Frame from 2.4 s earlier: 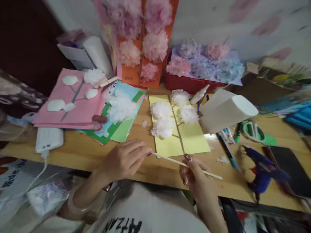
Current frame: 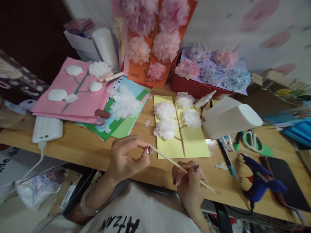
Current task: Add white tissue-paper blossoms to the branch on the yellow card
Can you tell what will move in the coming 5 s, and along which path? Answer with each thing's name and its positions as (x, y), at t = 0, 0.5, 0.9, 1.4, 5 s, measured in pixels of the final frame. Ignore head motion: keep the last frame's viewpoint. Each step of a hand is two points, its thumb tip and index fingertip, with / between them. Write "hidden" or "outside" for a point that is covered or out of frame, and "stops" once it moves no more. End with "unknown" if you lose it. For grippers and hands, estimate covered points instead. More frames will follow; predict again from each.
thin wooden stick: (181, 168) (192, 161) (186, 164) (184, 168) hidden
left hand: (148, 149)/(151, 153) (128, 136)/(122, 154) (153, 147)/(156, 144) (146, 146)/(152, 147) (124, 88)/(123, 83)
right hand: (192, 163)/(178, 180) (208, 155)/(192, 177) (201, 162)/(182, 171) (192, 166)/(179, 176) unknown

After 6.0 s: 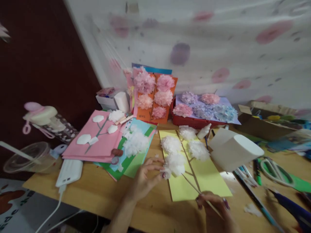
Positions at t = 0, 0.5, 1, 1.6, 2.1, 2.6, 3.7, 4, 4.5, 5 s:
thin wooden stick: (204, 199) (206, 198) (205, 202) (206, 208) (220, 216) (216, 214) (209, 222) (203, 215) (196, 210) (189, 209)
small white tissue-paper piece: (166, 172) (168, 176) (169, 180) (171, 186) (174, 186) (175, 188) (169, 170) (171, 172) (170, 172) hidden
left hand: (165, 173)/(165, 170) (168, 179)/(167, 174) (168, 179)/(169, 175) (171, 187)/(171, 179) (174, 185)/(170, 180) (179, 188)/(172, 174) (167, 175)/(171, 178) (168, 176)/(170, 184) (166, 175)/(170, 183) (171, 189)/(176, 191)
right hand: (219, 201)/(201, 200) (211, 188)/(196, 194) (205, 185)/(192, 202) (206, 192)/(194, 206) (222, 199)/(208, 212) (217, 196)/(202, 210) (196, 197)/(192, 198) (193, 194)/(190, 187) (187, 192)/(186, 184) (182, 194)/(180, 184)

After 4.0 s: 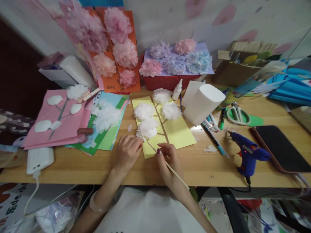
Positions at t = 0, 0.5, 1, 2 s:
thin wooden stick: (167, 164) (162, 162) (157, 162) (165, 171)
left hand: (140, 142)/(142, 147) (139, 141)/(142, 146) (142, 151)/(147, 152) (135, 148)/(139, 142)
right hand: (159, 151)/(158, 146) (156, 150)/(155, 144) (152, 153)/(151, 145) (158, 157)/(158, 155)

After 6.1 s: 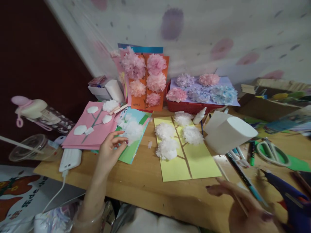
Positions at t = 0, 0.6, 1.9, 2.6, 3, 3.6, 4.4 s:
thin wooden stick: (236, 195) (192, 185) (192, 183) (195, 186) (197, 187) (205, 193) (188, 185)
small white tissue-paper piece: (129, 140) (158, 162) (162, 169) (163, 171) (162, 172) (159, 155) (163, 154)
left hand: (128, 142)/(124, 133) (157, 161)/(154, 150) (162, 167)/(161, 157) (164, 171)/(163, 158) (163, 168)/(163, 159) (157, 160)/(154, 151) (158, 156)/(164, 151)
right hand: (256, 207)/(216, 183) (197, 168)/(177, 176) (195, 166)/(178, 179) (201, 169)/(182, 182) (200, 169)/(181, 184) (200, 172)/(184, 179) (178, 165)/(170, 170)

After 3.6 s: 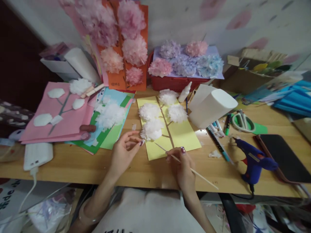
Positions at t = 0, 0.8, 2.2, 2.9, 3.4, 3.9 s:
thin wooden stick: (186, 166) (171, 161) (164, 166) (162, 164) (177, 180) (185, 178)
left hand: (141, 142)/(138, 133) (143, 138)/(149, 132) (145, 142)/(139, 124) (145, 142)/(140, 125) (145, 145)/(144, 136) (147, 161)/(150, 153)
right hand: (182, 148)/(167, 156) (162, 144)/(155, 150) (157, 147)/(151, 152) (156, 147)/(150, 152) (171, 160)/(162, 162) (178, 160)/(171, 162)

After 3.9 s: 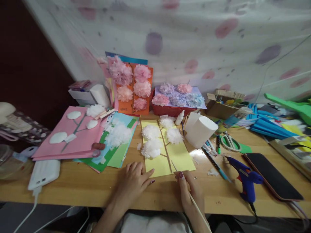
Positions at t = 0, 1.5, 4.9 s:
thin wooden stick: (189, 193) (152, 170) hidden
left hand: (151, 179)/(154, 171) (153, 158)/(152, 163) unknown
right hand: (181, 174)/(175, 178) (249, 184)/(247, 175) (286, 175)/(287, 171)

